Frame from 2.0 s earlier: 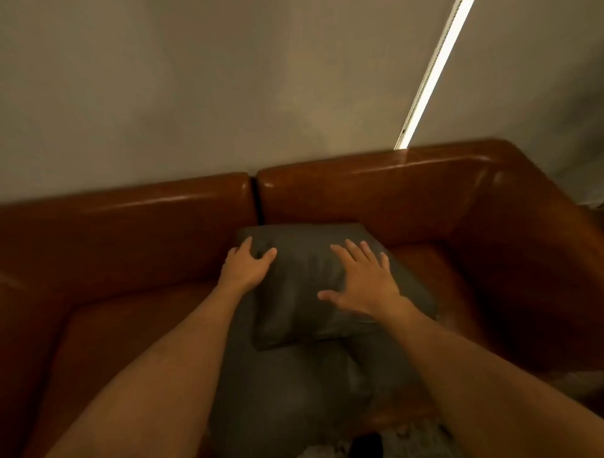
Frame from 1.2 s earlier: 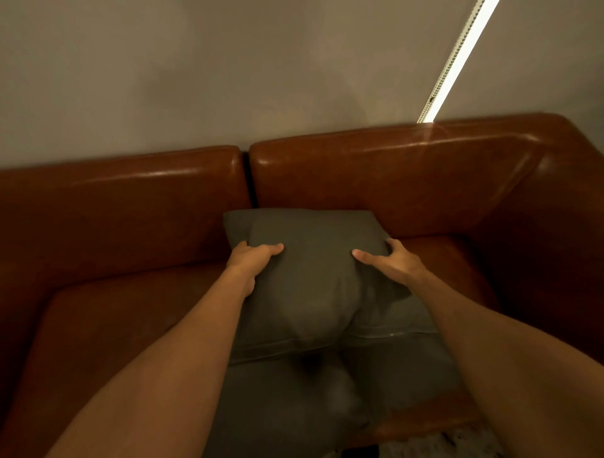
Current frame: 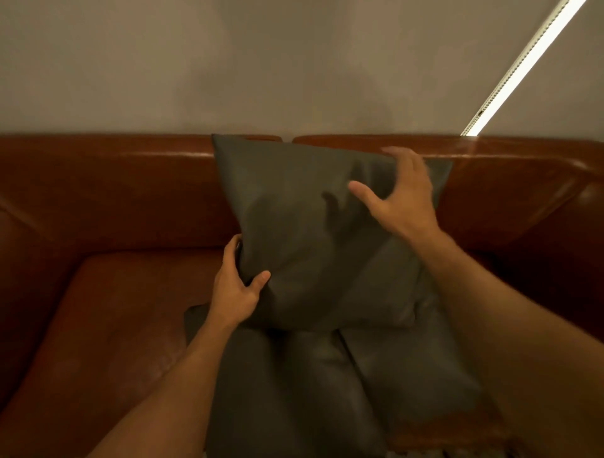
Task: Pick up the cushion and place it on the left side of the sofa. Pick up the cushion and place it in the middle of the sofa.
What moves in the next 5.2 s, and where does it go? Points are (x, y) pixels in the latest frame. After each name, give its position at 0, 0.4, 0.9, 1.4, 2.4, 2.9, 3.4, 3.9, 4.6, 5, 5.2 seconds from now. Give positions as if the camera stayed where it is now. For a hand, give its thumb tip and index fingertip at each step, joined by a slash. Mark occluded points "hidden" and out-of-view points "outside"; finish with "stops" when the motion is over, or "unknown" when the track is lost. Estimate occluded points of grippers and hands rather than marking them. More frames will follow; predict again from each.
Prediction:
gray cushion: (326, 236) (331, 244) (327, 205) (251, 145) (192, 199) (204, 228) (157, 229) stops
gray cushion: (288, 392) (288, 392) (288, 392) (288, 392) (288, 392) (288, 392) (288, 392) (246, 375) (245, 380) (250, 335) (265, 282)
left hand: (266, 273)/(238, 237) (267, 300)/(249, 320) (270, 261)/(287, 265) (170, 198)/(179, 202) (103, 210)/(96, 201) (121, 228)/(114, 226) (139, 266)/(126, 268) (200, 353)/(198, 367) (202, 368)/(211, 373) (208, 334)/(197, 330) (220, 287)/(204, 279)
right hand: (353, 181)/(385, 153) (320, 200)/(341, 158) (334, 168)/(362, 134) (251, 101)/(298, 61) (193, 214)/(235, 204) (211, 228)/(244, 227) (235, 251)/(256, 238) (274, 318)/(310, 299) (271, 328)/(310, 307) (297, 296)/(334, 267) (319, 260)/(350, 236)

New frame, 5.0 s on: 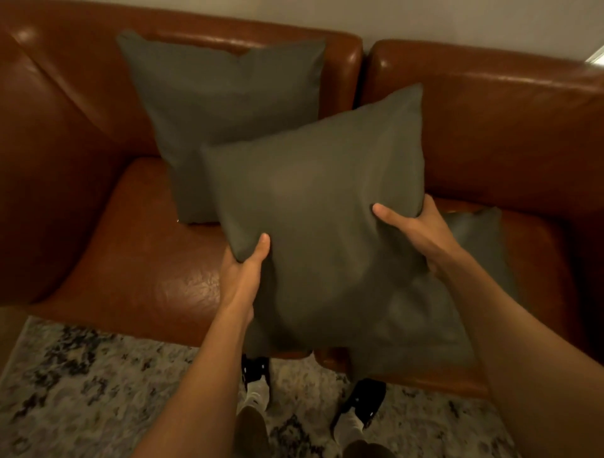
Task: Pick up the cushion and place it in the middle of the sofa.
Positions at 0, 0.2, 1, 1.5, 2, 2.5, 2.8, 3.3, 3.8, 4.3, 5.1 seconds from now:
gray cushion: (326, 231) (347, 174) (427, 73) (395, 136) (397, 138) (402, 149) stops
gray cushion: (472, 260) (472, 260) (472, 260) (472, 260) (472, 260) (407, 305) (405, 301) (399, 323) (407, 322) (406, 316) (475, 329)
left hand: (267, 234)/(251, 233) (289, 183)/(267, 177) (373, 89)/(334, 72) (352, 143)/(325, 130) (352, 152)/(316, 140) (387, 254)/(354, 252) (400, 276)/(350, 258) (390, 306)/(350, 285) (434, 276)/(414, 248) (443, 284)/(413, 249) (508, 299)/(473, 268)
right hand: (373, 206)/(406, 191) (408, 167)/(438, 154) (497, 89)/(521, 82) (447, 149)/(468, 145) (453, 156)/(474, 157) (476, 260)/(501, 257) (489, 279)/(509, 279) (489, 310)/(508, 307) (506, 355)/(546, 390) (498, 358)/(469, 390) (569, 370)/(545, 394)

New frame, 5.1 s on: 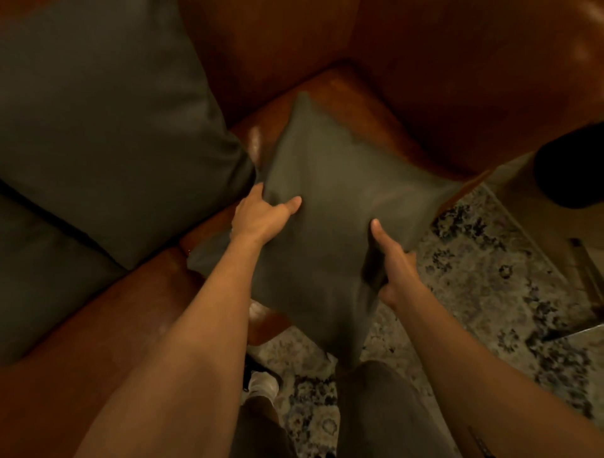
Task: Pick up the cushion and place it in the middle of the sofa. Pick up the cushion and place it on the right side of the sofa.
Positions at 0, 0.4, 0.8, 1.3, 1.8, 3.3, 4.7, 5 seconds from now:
gray cushion: (42, 269) (42, 269) (42, 269) (42, 269) (42, 269) (42, 269) outside outside
gray cushion: (326, 222) (349, 89) outside (278, 27) (164, 58) stops
left hand: (298, 195)/(269, 184) (290, 117)/(243, 105) (259, 96)/(211, 94) (265, 108)/(239, 109) (241, 131)/(222, 120) outside outside outside
right hand: (369, 218)/(390, 235) (403, 102)/(420, 119) outside (319, 37)/(342, 44) (306, 85)/(331, 66) outside/(21, 207) outside outside

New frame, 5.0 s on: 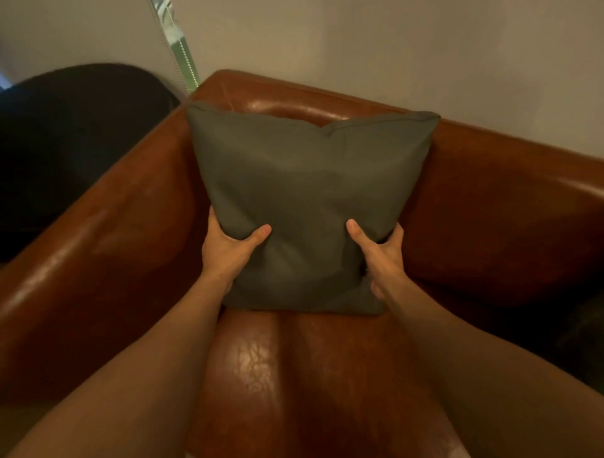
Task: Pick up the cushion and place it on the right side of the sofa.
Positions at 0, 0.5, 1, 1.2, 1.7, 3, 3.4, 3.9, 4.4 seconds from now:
gray cushion: (307, 208) (308, 214) (309, 217) (309, 218) (304, 226) stops
gray cushion: (580, 345) (580, 345) (580, 345) (580, 345) (580, 345) outside outside outside outside
left hand: (273, 225)/(225, 197) (276, 246)/(241, 241) (278, 220)/(224, 215) (275, 223)/(222, 218) (306, 268)/(260, 257) outside outside outside/(559, 277) outside/(563, 295)
right hand: (344, 220)/(382, 212) (353, 223)/(384, 224) (352, 212)/(387, 227) (354, 213)/(389, 228) (402, 256)/(423, 253) outside outside outside outside

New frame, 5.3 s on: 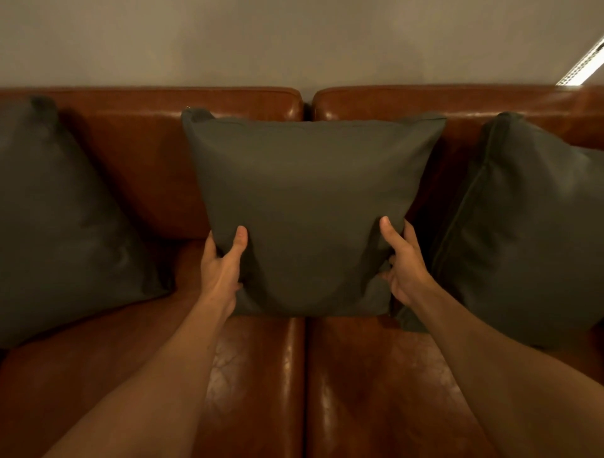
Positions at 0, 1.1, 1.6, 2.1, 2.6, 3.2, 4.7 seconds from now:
gray cushion: (528, 231) (528, 231) (528, 231) (528, 231) (528, 231) (527, 238) outside
left hand: (243, 228)/(227, 223) (247, 229)/(228, 219) (272, 257)/(257, 256) (383, 263)/(370, 261) (495, 251)/(441, 239) (539, 244)/(472, 223) (603, 245)/(551, 203)
right hand: (378, 220)/(387, 212) (383, 220)/(397, 217) (397, 252)/(410, 242) (482, 273)/(478, 268) (601, 276)/(597, 289) outside outside

